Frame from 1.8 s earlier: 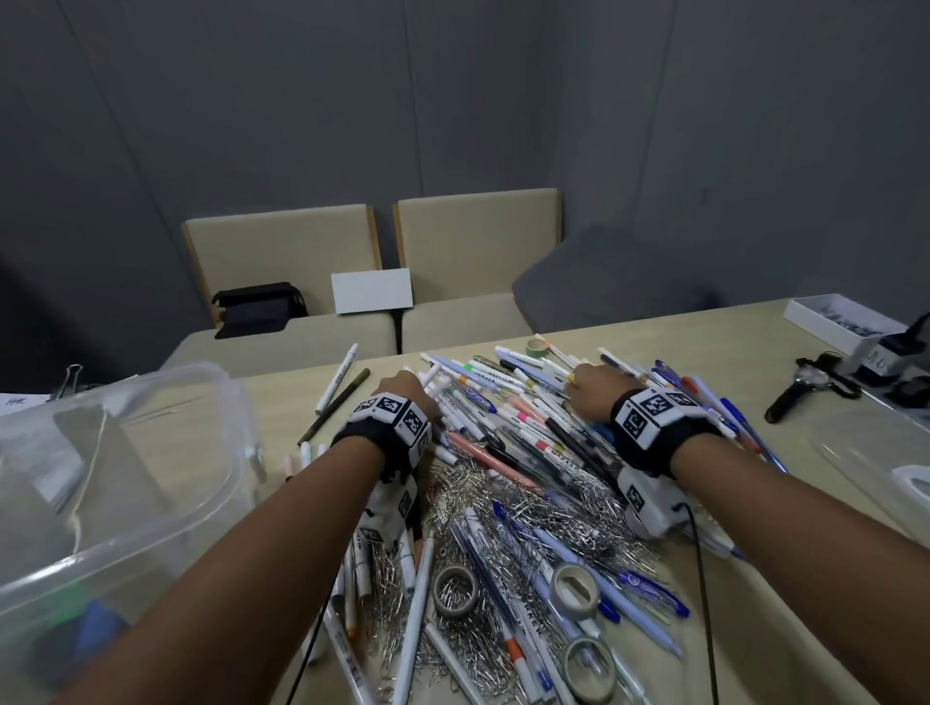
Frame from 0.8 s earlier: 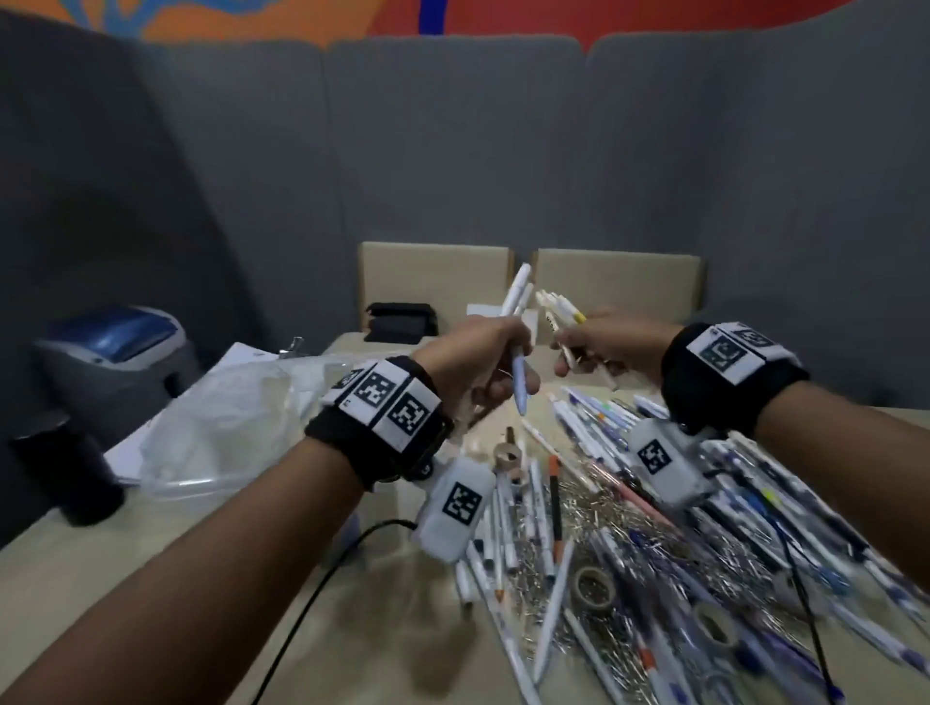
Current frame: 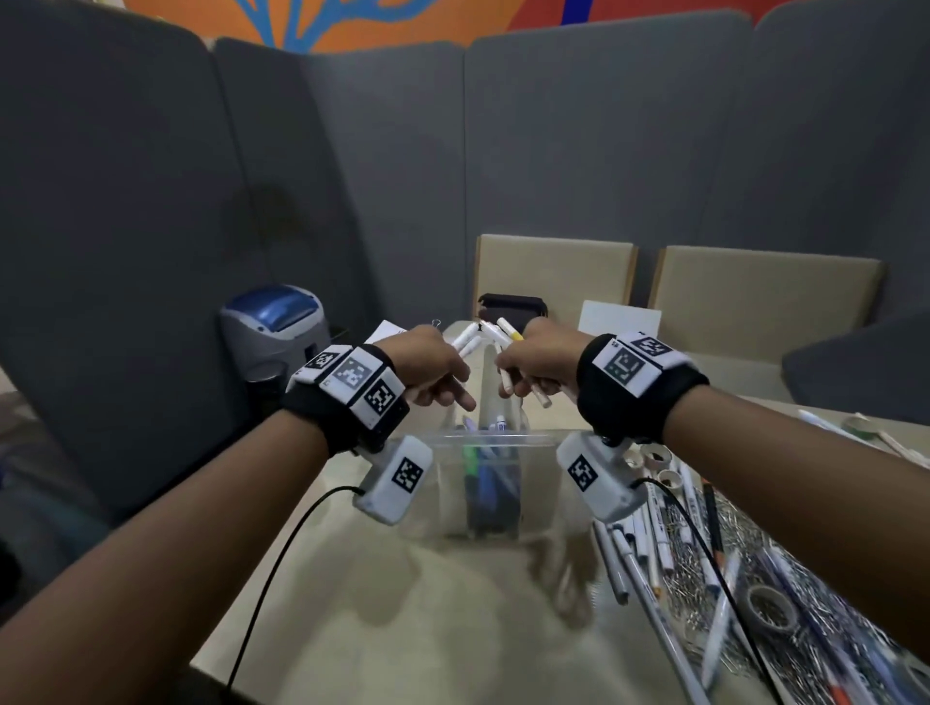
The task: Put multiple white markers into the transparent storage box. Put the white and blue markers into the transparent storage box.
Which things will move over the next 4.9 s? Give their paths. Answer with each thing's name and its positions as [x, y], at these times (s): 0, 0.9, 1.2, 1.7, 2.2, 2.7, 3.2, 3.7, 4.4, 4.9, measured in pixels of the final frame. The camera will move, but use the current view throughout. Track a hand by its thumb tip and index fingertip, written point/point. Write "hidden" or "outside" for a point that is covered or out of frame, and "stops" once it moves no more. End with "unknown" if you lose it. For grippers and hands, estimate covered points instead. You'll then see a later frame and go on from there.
bunch of white markers: [459, 349] [441, 355] [430, 351] [426, 363] [474, 384] [487, 467] stops
bunch of white markers with yellow band: [516, 355] [493, 339] [513, 375] [503, 405] [500, 406] [507, 468] stops
left hand: [464, 374]/[454, 379] [465, 300]/[473, 334] [444, 341]/[448, 344] [433, 353]/[442, 363] [465, 366]/[472, 356] [425, 369]/[435, 369] [683, 340]/[697, 340] [829, 479]/[834, 482] [872, 475]/[892, 489] [864, 489]/[904, 512]
right hand: [512, 369]/[504, 382] [476, 334]/[471, 356] [500, 367]/[489, 385] [473, 381]/[482, 372] [498, 341]/[499, 344] [465, 393]/[466, 400] [695, 357]/[683, 364] outside outside outside

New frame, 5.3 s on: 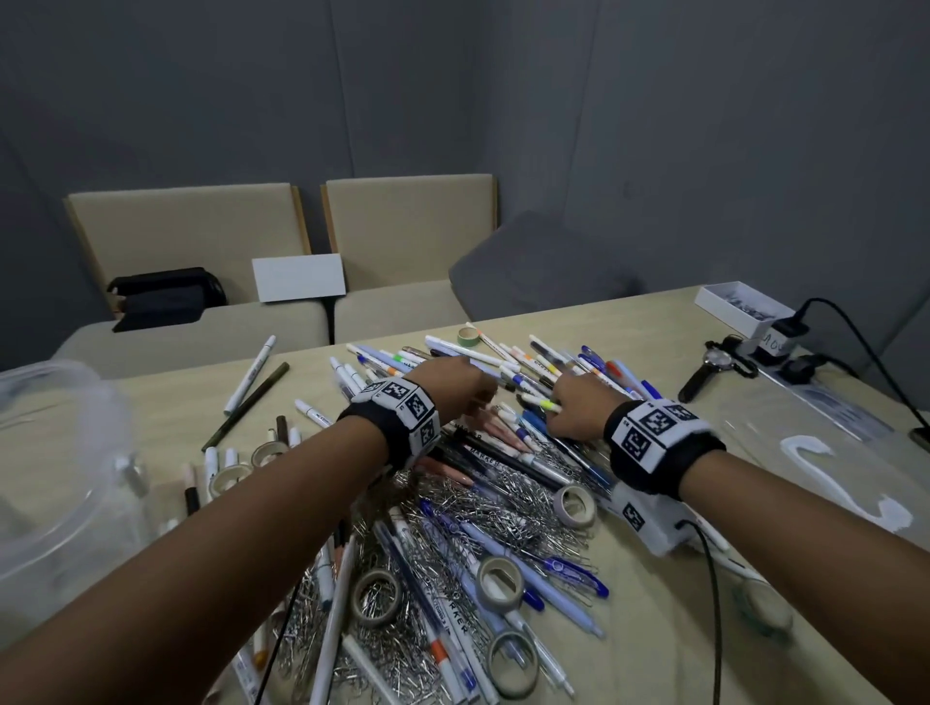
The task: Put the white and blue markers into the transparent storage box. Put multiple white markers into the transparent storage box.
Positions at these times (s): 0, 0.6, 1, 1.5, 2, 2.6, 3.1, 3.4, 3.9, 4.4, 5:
small bunch of white markers: [491, 374] [474, 365] [494, 396] [498, 413] [456, 352] outside outside outside stops
bunch of white and blue markers: [541, 410] [541, 407] [562, 366] [543, 413] [539, 411] [351, 323] outside outside stops
bunch of white markers with orange tip: hidden hidden hidden hidden hidden hidden hidden hidden [229, 621] [275, 581] [274, 572]
left hand: [476, 408]/[482, 401] [445, 378]/[453, 382] [481, 409]/[489, 408] [473, 427]/[479, 418] [434, 363]/[453, 362] outside outside outside [230, 509]/[231, 516] [253, 536]/[257, 526] [259, 515]/[262, 508]
right hand: [551, 420]/[566, 420] [549, 422]/[568, 419] [561, 371]/[567, 388] [531, 435]/[550, 418] [546, 438]/[560, 423] [326, 330]/[328, 353] outside outside [340, 464]/[332, 476] [301, 510]/[319, 484] [327, 453]/[337, 445]

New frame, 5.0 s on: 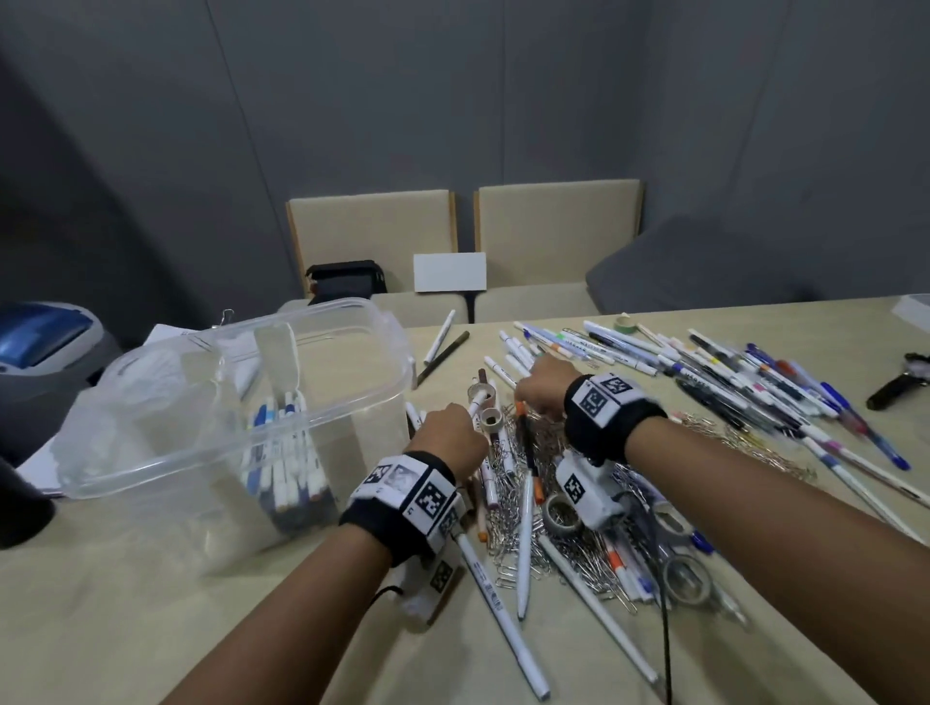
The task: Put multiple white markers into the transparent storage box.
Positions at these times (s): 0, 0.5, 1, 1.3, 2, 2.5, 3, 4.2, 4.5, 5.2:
bunch of white markers with orange tip: [482, 472] [479, 423] [481, 422] [477, 432] [481, 413] [379, 333] [182, 343] [293, 457] [302, 448] [271, 415]
bunch of white markers: [519, 358] [519, 358] [519, 358] [527, 371] [523, 367] [503, 314] [306, 328] [294, 433] stops
left hand: [470, 431]/[467, 429] [486, 433]/[469, 433] [483, 432]/[470, 443] [475, 450]/[467, 440] [490, 443]/[469, 435] [381, 361]/[387, 354] [196, 375]/[206, 375] [275, 410]/[297, 429] [268, 403]/[285, 425] [388, 347]/[379, 374]
right hand: [518, 396]/[523, 393] [487, 413]/[493, 385] [497, 417]/[517, 409] [545, 376]/[546, 386] [519, 398]/[549, 391] [497, 331]/[511, 347] [282, 359]/[287, 370] [382, 306]/[368, 302] [410, 301]/[398, 296] [434, 433]/[443, 426]

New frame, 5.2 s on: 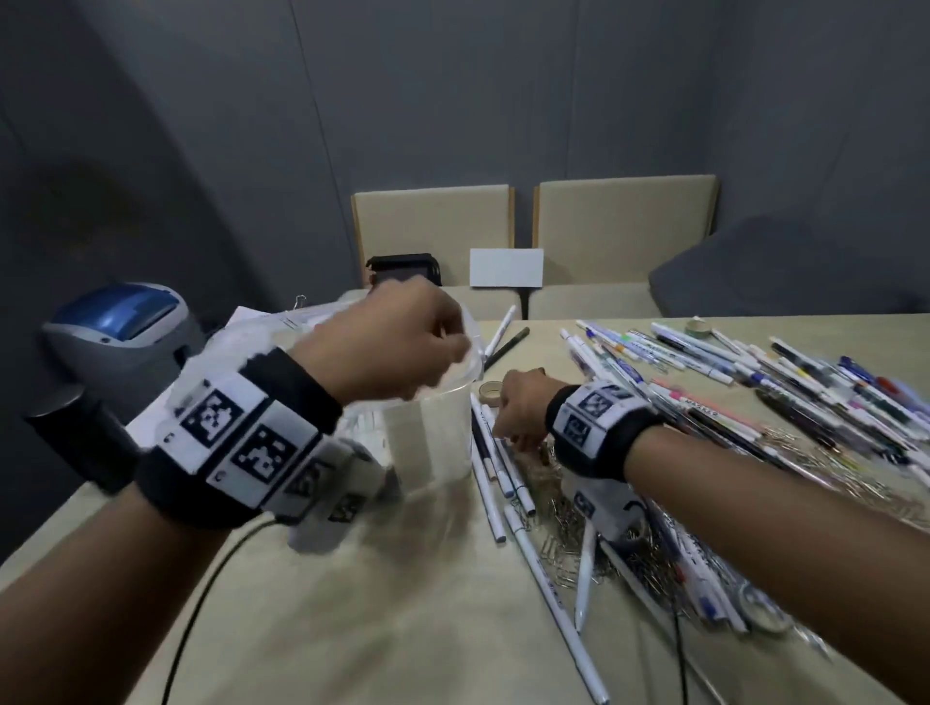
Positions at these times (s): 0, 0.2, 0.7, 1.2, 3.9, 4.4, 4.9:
bunch of white markers with blue tip: [488, 497] [488, 497] [506, 506] [494, 484] [602, 261] [260, 313] [282, 326]
bunch of white markers with green band: [504, 454] [526, 484] [557, 426] [602, 479] [638, 257] [368, 284] [346, 330]
left hand: [467, 337]/[458, 363] [513, 437]/[512, 463] [506, 477]/[483, 474] [507, 509]/[486, 511] [594, 263]/[605, 290] [280, 309]/[281, 330] [294, 332]/[310, 340]
right hand: [497, 426]/[506, 419] [494, 426]/[501, 429] [561, 435]/[565, 441] [602, 514]/[621, 500] [621, 277]/[639, 284] [362, 300]/[371, 303] [339, 331]/[341, 334]

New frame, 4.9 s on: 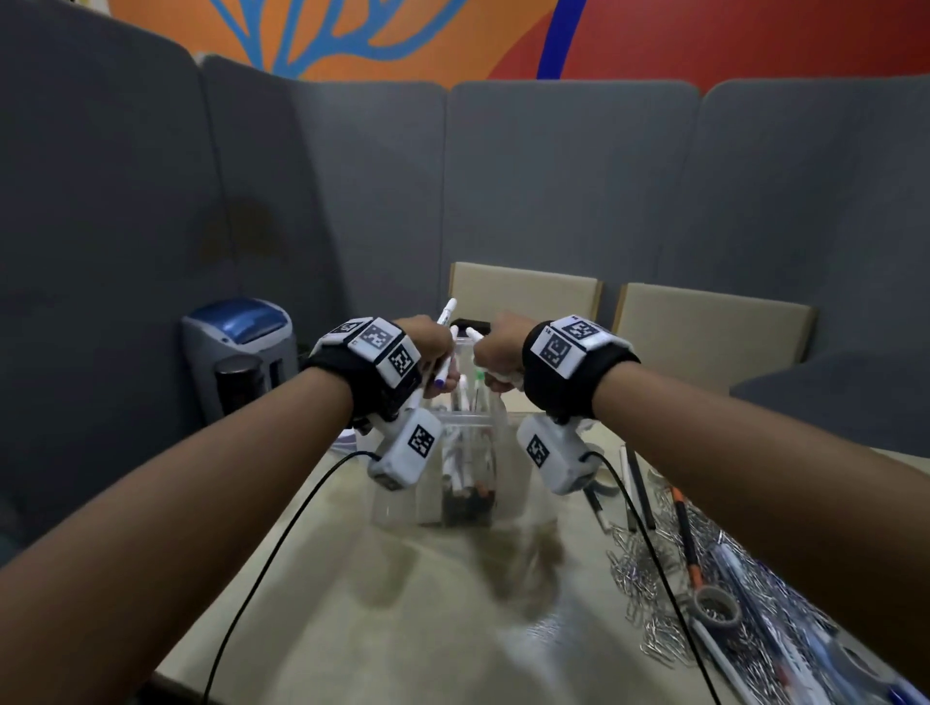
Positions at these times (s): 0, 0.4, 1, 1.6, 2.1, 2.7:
bunch of white markers with blue tip: [440, 342] [414, 323] [407, 344] [405, 344] [474, 392] hidden
bunch of white markers with green band: [484, 358] [477, 432] [477, 432] [477, 432] [477, 432] hidden
left hand: [445, 349]/[455, 359] [421, 328]/[426, 336] [414, 349]/[416, 355] [412, 341]/[411, 353] [468, 361]/[460, 371] [570, 349]/[554, 355]
right hand: [478, 357]/[482, 359] [451, 365]/[448, 352] [451, 379]/[438, 348] [466, 355]/[464, 355] [528, 360]/[509, 373] [689, 378]/[665, 372]

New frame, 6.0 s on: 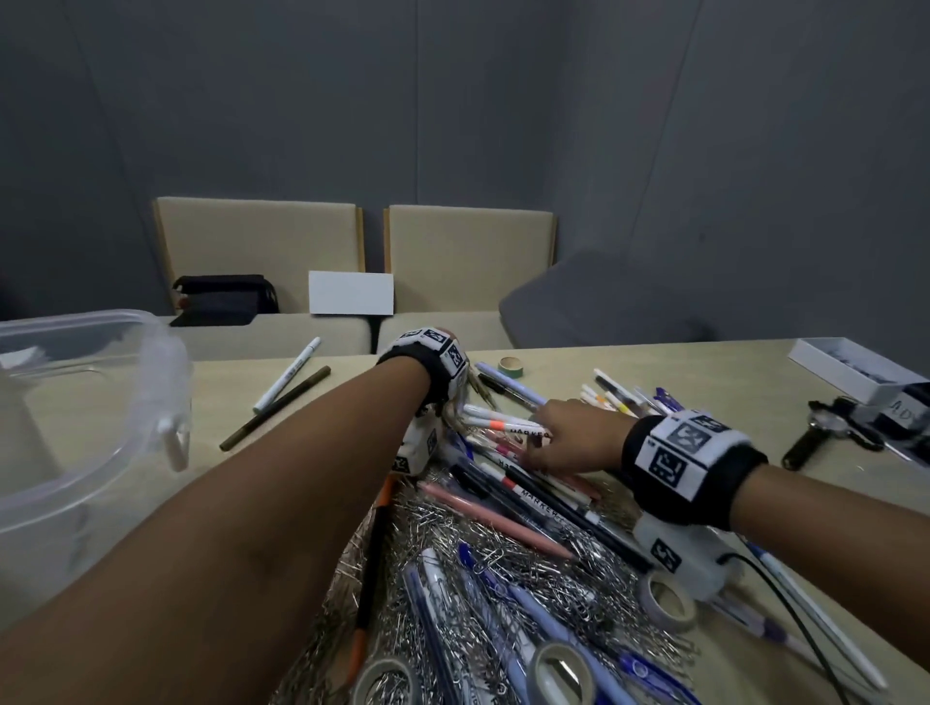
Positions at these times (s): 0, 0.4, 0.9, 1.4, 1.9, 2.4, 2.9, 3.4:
bunch of white markers: hidden hidden hidden [436, 419] [382, 300] outside outside hidden
bunch of white markers with orange band: [509, 424] [513, 428] [521, 422] [504, 446] [491, 311] outside outside hidden
right hand: [518, 455]/[544, 458] [525, 457]/[549, 450] [524, 436]/[544, 437] [514, 471]/[541, 467] [487, 321]/[507, 362] outside outside [499, 306]/[497, 316]

